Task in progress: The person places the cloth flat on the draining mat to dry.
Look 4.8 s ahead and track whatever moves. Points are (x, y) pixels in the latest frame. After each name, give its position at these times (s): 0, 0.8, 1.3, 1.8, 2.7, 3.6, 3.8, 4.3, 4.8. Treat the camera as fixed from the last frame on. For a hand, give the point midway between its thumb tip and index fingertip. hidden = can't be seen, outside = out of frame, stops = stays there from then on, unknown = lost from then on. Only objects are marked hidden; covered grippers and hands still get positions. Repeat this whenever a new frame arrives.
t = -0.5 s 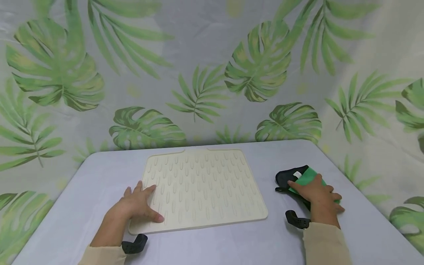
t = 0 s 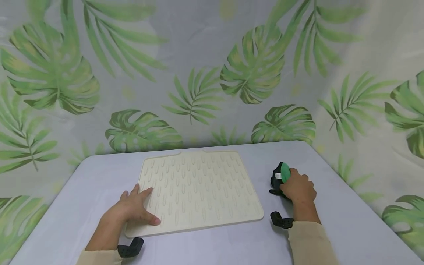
green cloth with black trim: (283, 177) (286, 163) (295, 151) (295, 151) (264, 147) (233, 151) (225, 152) (209, 161) (206, 164)
right hand: (290, 177) (291, 161) (303, 148) (297, 146) (268, 140) (237, 147) (229, 149) (214, 154) (212, 157)

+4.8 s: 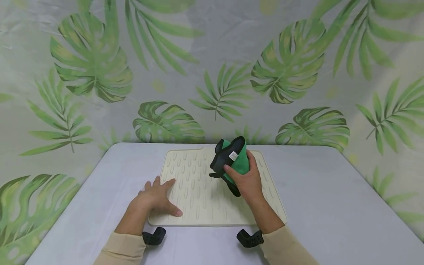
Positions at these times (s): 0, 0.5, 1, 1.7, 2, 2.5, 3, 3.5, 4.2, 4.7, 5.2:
green cloth with black trim: (231, 163) (226, 166) (218, 179) (221, 181) (221, 181) (222, 181) (217, 187) (216, 191) stops
right hand: (238, 156) (233, 160) (228, 166) (242, 164) (249, 166) (243, 169) (231, 171) (229, 172) (229, 182) (236, 186) (239, 179)

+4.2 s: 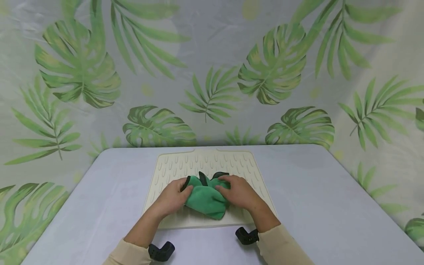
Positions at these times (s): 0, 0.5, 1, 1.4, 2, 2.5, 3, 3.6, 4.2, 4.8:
green cloth with black trim: (207, 196) (206, 196) (206, 194) (207, 193) (207, 189) (208, 190) (209, 191) (209, 189) stops
left hand: (197, 187) (196, 179) (193, 178) (200, 185) (187, 176) (185, 176) (182, 179) (174, 186) (179, 178) (178, 186)
right hand: (220, 183) (227, 186) (230, 179) (227, 177) (243, 170) (244, 170) (242, 169) (245, 179) (244, 176) (248, 181)

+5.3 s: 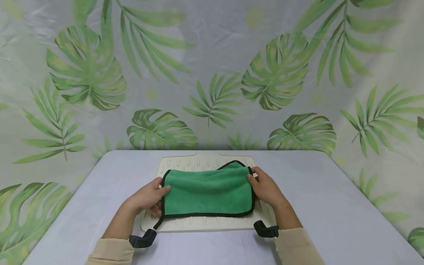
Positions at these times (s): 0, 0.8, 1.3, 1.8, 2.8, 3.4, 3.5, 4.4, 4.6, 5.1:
left hand: (174, 187) (173, 202) (176, 180) (177, 179) (172, 182) (174, 173) (176, 170) (181, 158) (180, 158) (183, 157)
right hand: (249, 174) (253, 185) (245, 176) (245, 175) (253, 181) (243, 168) (241, 165) (243, 157) stops

